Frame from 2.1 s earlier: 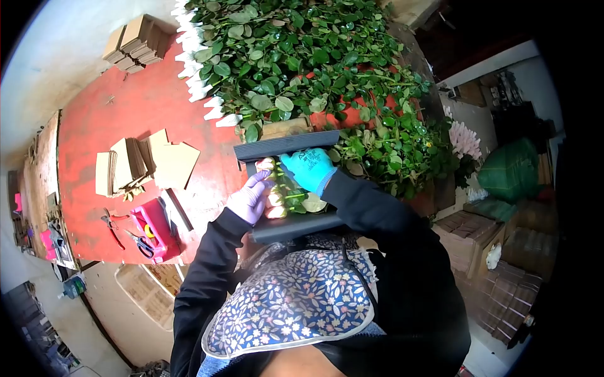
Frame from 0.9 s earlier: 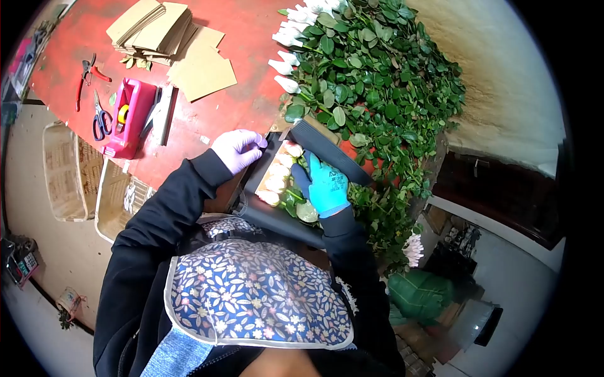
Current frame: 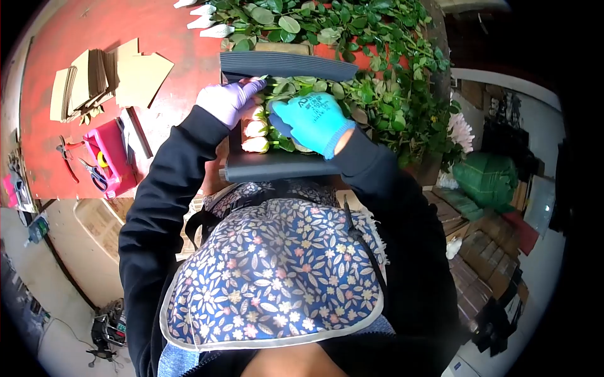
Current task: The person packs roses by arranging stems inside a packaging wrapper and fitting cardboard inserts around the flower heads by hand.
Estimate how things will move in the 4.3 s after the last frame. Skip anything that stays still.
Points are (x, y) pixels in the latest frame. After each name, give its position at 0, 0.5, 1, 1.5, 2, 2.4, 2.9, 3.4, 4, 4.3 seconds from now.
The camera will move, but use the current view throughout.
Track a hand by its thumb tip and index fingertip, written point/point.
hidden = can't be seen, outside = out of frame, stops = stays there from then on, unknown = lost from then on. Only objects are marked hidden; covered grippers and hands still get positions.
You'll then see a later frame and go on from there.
bunch of pale pink roses: (326, 115) (324, 116) (316, 114) (315, 112) (315, 114) (311, 115) (310, 112) (312, 111) (332, 110) (332, 111)
left hand: (254, 105)/(263, 84) (255, 104)/(262, 83) (257, 112)/(264, 83) (258, 111)/(266, 82) (256, 124)/(265, 83) (252, 126)/(263, 83) (252, 126)/(263, 82) (217, 142)/(221, 119) (252, 148)/(257, 98) (256, 144)/(259, 94)
right hand: (279, 118)/(285, 115) (271, 115)/(274, 115) (275, 129)/(284, 124) (270, 130)/(278, 127) (275, 130)/(280, 128) (271, 145)/(279, 141) (266, 146)/(276, 140) (265, 148)/(273, 140) (275, 102)/(270, 79) (278, 100)/(270, 80)

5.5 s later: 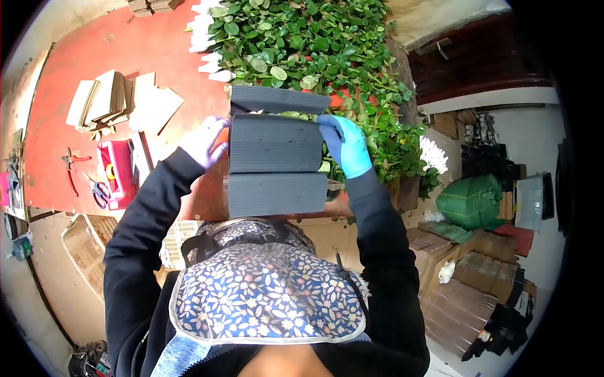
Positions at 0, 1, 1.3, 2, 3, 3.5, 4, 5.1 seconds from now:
black corrugated wrapper: (277, 156) (284, 167) (279, 164) (287, 160) stops
brown cardboard insert: (158, 109) (158, 109) (158, 109) (150, 104) (268, 153) (264, 152) stops
left hand: (223, 147)/(232, 126) (262, 172)/(266, 167) (235, 156)/(244, 152) (155, 114)/(146, 106) (257, 148)/(246, 148) (240, 156)/(231, 151) (241, 157)/(231, 151) (262, 166)/(260, 135)
right hand: (323, 129)/(322, 119) (268, 154)/(259, 134) (269, 151)/(261, 130) (270, 163)/(262, 141) (269, 176)/(265, 143) (262, 173)/(261, 140) (261, 170)/(262, 138) (276, 179)/(275, 150)

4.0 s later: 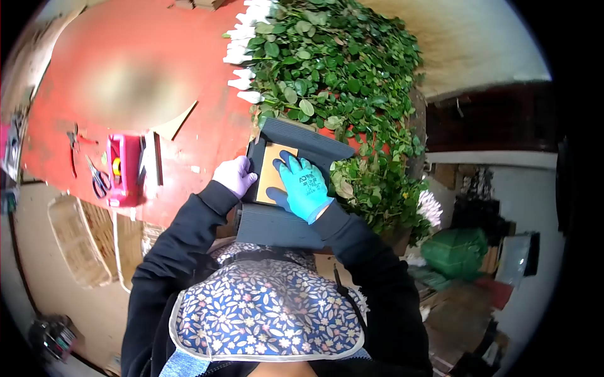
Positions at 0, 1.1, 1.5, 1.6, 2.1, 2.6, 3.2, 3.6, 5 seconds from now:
rose with white net sleeve: hidden hidden hidden hidden (344, 101) (387, 49) (350, 210) (343, 210) (335, 218)
left hand: (254, 177)/(246, 170) (274, 188)/(278, 158) (275, 188)/(280, 158) (274, 188)/(280, 158) (278, 189)/(285, 165) (274, 188)/(281, 167) (262, 178)/(279, 167) (266, 192)/(276, 166) (272, 204)/(282, 167)
right hand: (273, 192)/(278, 162) (287, 200)/(290, 174) (333, 98)/(331, 86) (326, 97)/(322, 87) (351, 105)/(351, 100) (402, 96)/(408, 75) (384, 207)/(378, 194) (364, 219)/(360, 210) (335, 96)/(333, 93)

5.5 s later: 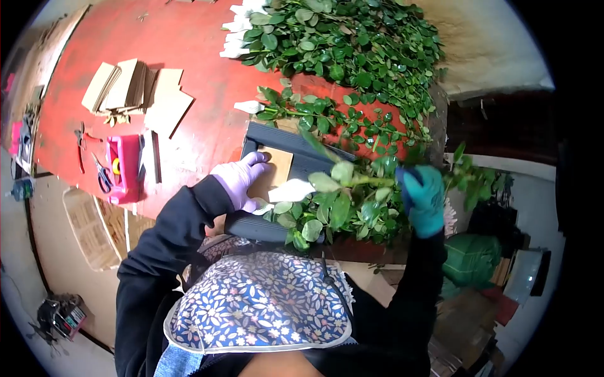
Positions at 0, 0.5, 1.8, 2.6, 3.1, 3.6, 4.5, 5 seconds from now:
rose with white net sleeve: (377, 184) (340, 204) (334, 213) (334, 213) (334, 213) (334, 213) (334, 213) hidden
rose with white net sleeve: (330, 119) (330, 119) (351, 90) (344, 188) (361, 181) (338, 190) stops
left hand: (256, 205)/(269, 166) (257, 205)/(265, 164) (259, 211)/(268, 194) (265, 210)/(266, 193) (263, 212)/(267, 199) (262, 213)/(265, 199) (262, 213)/(268, 200) (259, 212)/(273, 181)
right hand: (403, 180)/(399, 171) (351, 206)/(349, 201) (355, 97)/(345, 83) (327, 192)/(319, 183) (363, 187)/(361, 174) (326, 190)/(324, 181) (328, 195)/(326, 189) (325, 193)/(325, 189)

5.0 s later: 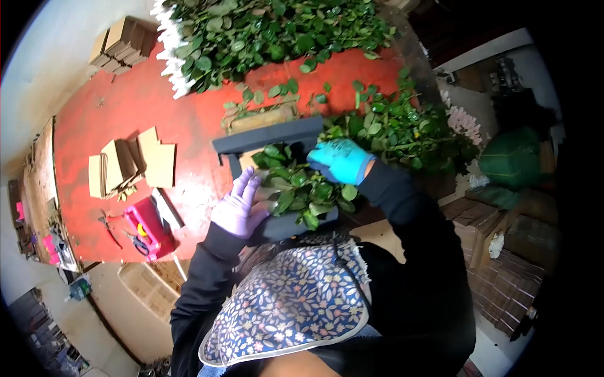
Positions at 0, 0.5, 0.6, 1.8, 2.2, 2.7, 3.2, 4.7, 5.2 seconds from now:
rose with white net sleeve: hidden hidden hidden (262, 86) (287, 87) (332, 147) (328, 149) (325, 157) (325, 157)
right hand: (318, 166)/(316, 162) (319, 172)/(313, 162) (322, 168)/(315, 156) (251, 91)/(244, 87) (286, 90)/(268, 83) (334, 154)/(320, 144) (338, 155)/(328, 150) (262, 41)/(247, 35) (255, 58)/(258, 54)

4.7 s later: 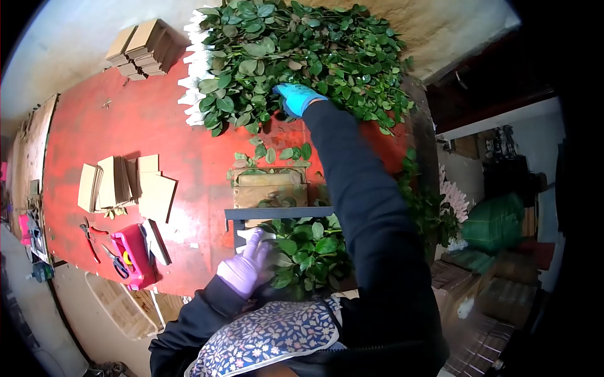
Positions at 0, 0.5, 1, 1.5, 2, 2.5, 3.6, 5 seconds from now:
rose with white net sleeve: hidden (287, 114) (284, 133) (302, 173) stops
rose with white net sleeve: hidden hidden hidden (302, 155) (300, 148) (292, 153) (284, 137) (284, 137)
right hand: (289, 100)/(276, 88) (277, 114)/(280, 109) (290, 128)/(289, 127) (314, 158)/(306, 150) (309, 147)/(305, 142) (296, 147)/(281, 138) (267, 63)/(268, 57) (322, 96)/(314, 89)

